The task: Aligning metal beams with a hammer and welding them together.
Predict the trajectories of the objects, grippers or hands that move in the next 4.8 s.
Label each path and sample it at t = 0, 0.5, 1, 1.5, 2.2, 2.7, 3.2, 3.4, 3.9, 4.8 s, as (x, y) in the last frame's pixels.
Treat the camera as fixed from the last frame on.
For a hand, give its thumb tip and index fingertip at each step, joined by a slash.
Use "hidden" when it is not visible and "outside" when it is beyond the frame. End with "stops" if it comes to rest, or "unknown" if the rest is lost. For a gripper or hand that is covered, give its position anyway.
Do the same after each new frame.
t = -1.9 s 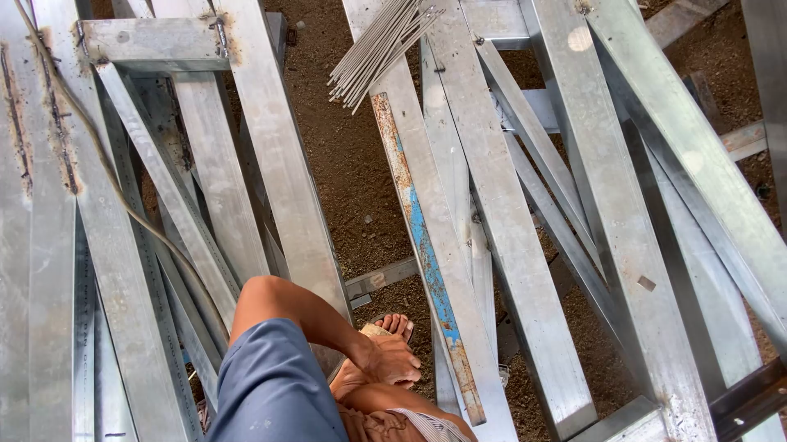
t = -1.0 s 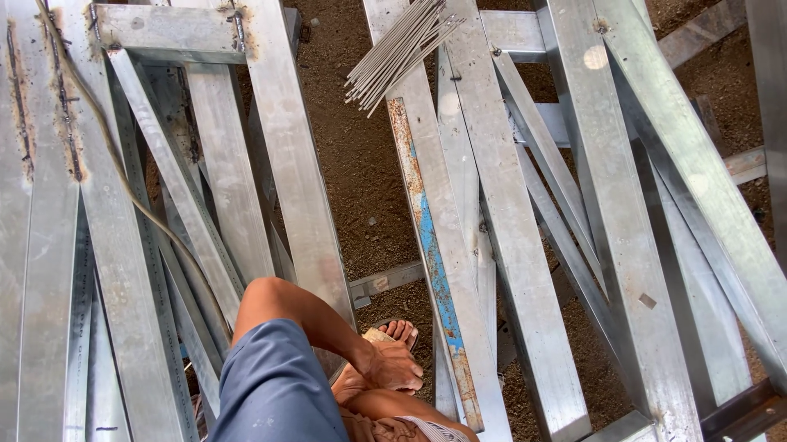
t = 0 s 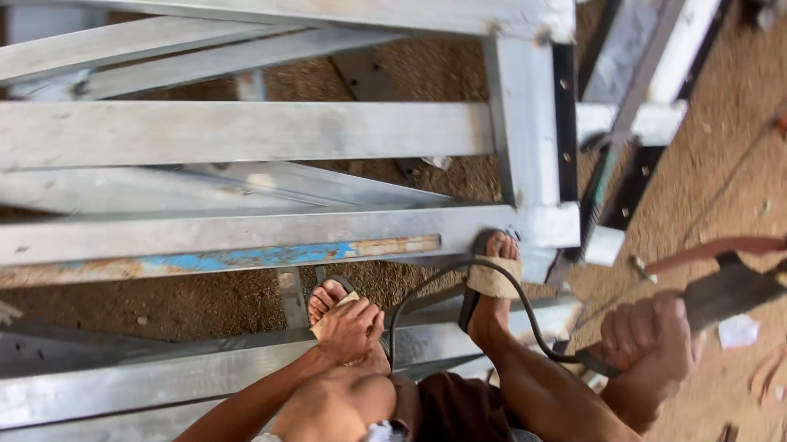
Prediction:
welding electrode holder with red clamp: (753, 285) (761, 279) (659, 151) (701, 102) (622, 46) (604, 63) (587, 87) (538, 111) (458, 121) (467, 157)
green-handled claw hammer: (599, 182) (599, 182) (599, 182) (599, 182) (599, 182) (599, 182) (599, 182) (599, 182) (599, 182) (653, 61)
left hand: (383, 314)/(374, 320) (386, 306)/(378, 312) (394, 296)/(384, 304) (457, 285)/(449, 297) (436, 257)/(428, 260) (435, 258)/(427, 261) (490, 212)/(479, 204) (597, 136)/(556, 137) (493, 149)/(498, 159) (499, 182)/(492, 204)
right hand: (651, 318)/(647, 338) (484, 262)/(492, 243) (666, 179)/(629, 197) (709, 132)/(661, 145) (622, 61)/(600, 87) (605, 80)/(600, 110) (593, 119)/(571, 133) (559, 158)/(546, 144) (615, 176)/(631, 180) (659, 77)/(643, 92)

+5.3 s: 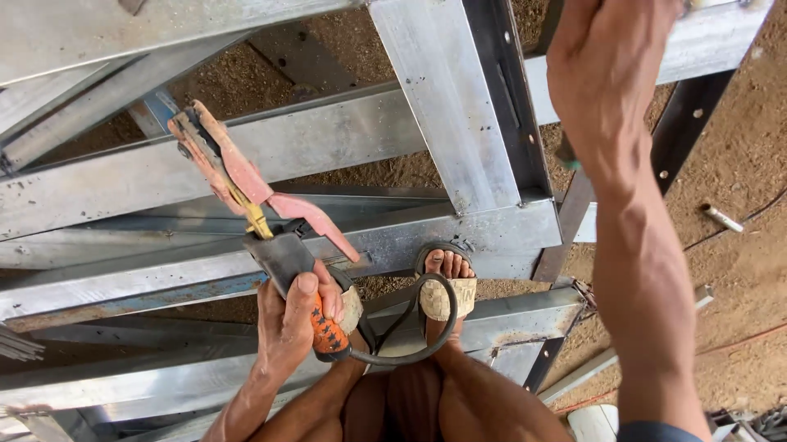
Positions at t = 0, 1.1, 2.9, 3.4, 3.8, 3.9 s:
welding electrode holder with red clamp: (271, 242) (293, 252) (314, 242) (333, 241) (325, 228) (310, 234)
green-handled claw hammer: (568, 147) hidden hidden hidden hidden (587, 54)
left hand: (309, 269)/(331, 290) (330, 283)/(341, 300) (351, 286)/(350, 314) (362, 274)/(355, 309) (353, 277)/(345, 312) (340, 282)/(341, 313)
right hand: outside (554, 30)/(544, 43) outside/(541, 3) unknown

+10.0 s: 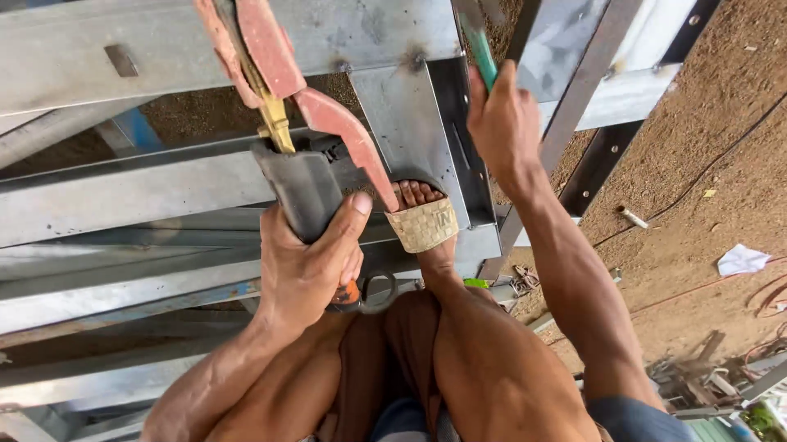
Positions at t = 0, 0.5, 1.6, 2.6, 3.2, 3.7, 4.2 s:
welding electrode holder with red clamp: (288, 153) (294, 178) (576, 25) (560, 107) (474, 93) (432, 90) (466, 97)
green-handled claw hammer: (484, 59) (551, 47) hidden (597, 39) stops
left hand: (357, 213)/(350, 254) (359, 218)/(353, 252) (399, 224)/(410, 205) outside unknown
right hand: (505, 95)/(507, 92) (539, 77)/(556, 86) (554, 118)/(547, 136) (551, 105)/(542, 126) (456, 171)/(459, 175) (409, 173)/(420, 173) (447, 178)/(443, 181)

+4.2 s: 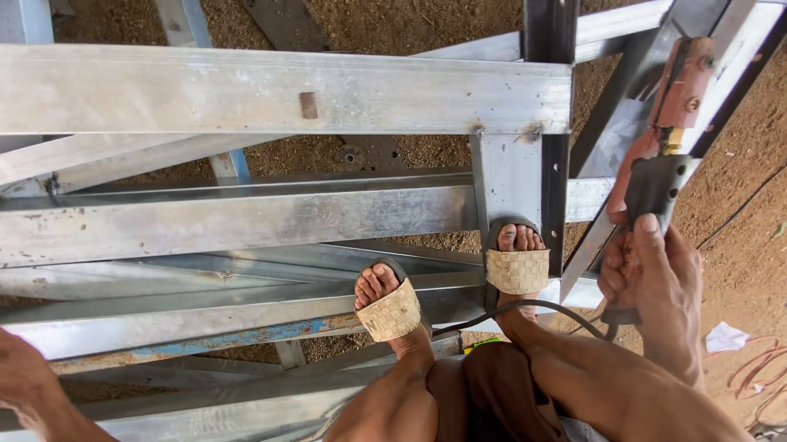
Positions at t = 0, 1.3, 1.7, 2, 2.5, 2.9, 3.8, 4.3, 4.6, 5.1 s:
welding electrode holder with red clamp: (664, 160) (663, 183) (687, 210) (666, 210) (641, 212) (620, 213) (701, 215) outside (744, 96) (687, 69)
welding rod: hidden (582, 126) (612, 133) (583, 139) (576, 123) (493, 114) (566, 33) outside outside hidden
left hand: (163, 280)/(156, 267) (509, 173)/(529, 147) (524, 144)/(581, 129) (494, 136)/(577, 126) (524, 96)/(573, 113) (493, 68)/(555, 91) outside (690, 211)/(670, 171) outside/(758, 129) (714, 168)/(670, 100)
right hand: (646, 221)/(611, 225) (636, 201)/(662, 176) (645, 243)/(643, 236) (629, 243)/(626, 236) (609, 245)/(606, 230) (600, 254)/(599, 224) (691, 257)/(653, 253) outside/(746, 169) (729, 127)/(704, 142) (657, 104)/(666, 117)

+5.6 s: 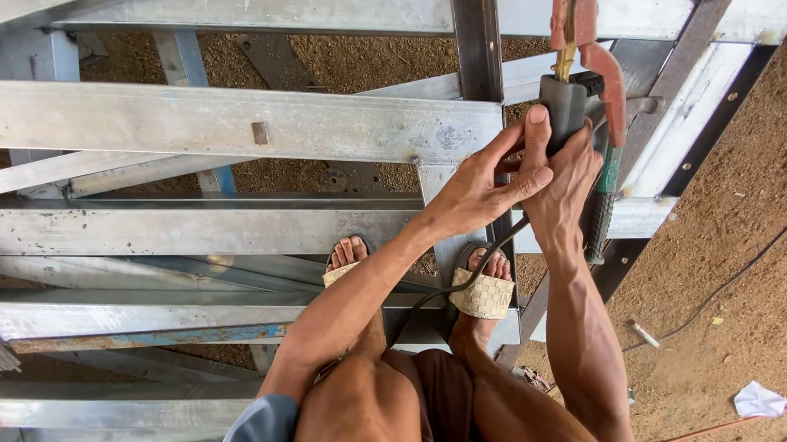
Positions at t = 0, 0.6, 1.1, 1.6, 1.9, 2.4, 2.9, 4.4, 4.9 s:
welding electrode holder with red clamp: (562, 83) (564, 80) (549, 161) (549, 162) (553, 172) (555, 134) (555, 96) (542, 92) (545, 95)
welding rod: hidden hidden (523, 26) (515, 32) (523, 34) (571, 7) hidden hidden hidden
left hand: (549, 177)/(536, 113) (545, 178)/(533, 114) (548, 250)/(537, 183) (548, 248)/(536, 186) (542, 252)/(534, 196) (537, 206)/(533, 152) (537, 169)/(529, 110) (528, 166)/(524, 111) (528, 166)/(525, 114)
right hand: (535, 113)/(557, 126) (536, 117)/(571, 121) (525, 179)/(548, 195) (520, 183)/(545, 202) (534, 193)/(542, 209) (518, 167)/(547, 162) (514, 122)/(552, 123) (511, 121)/(552, 122) (511, 124)/(559, 124)

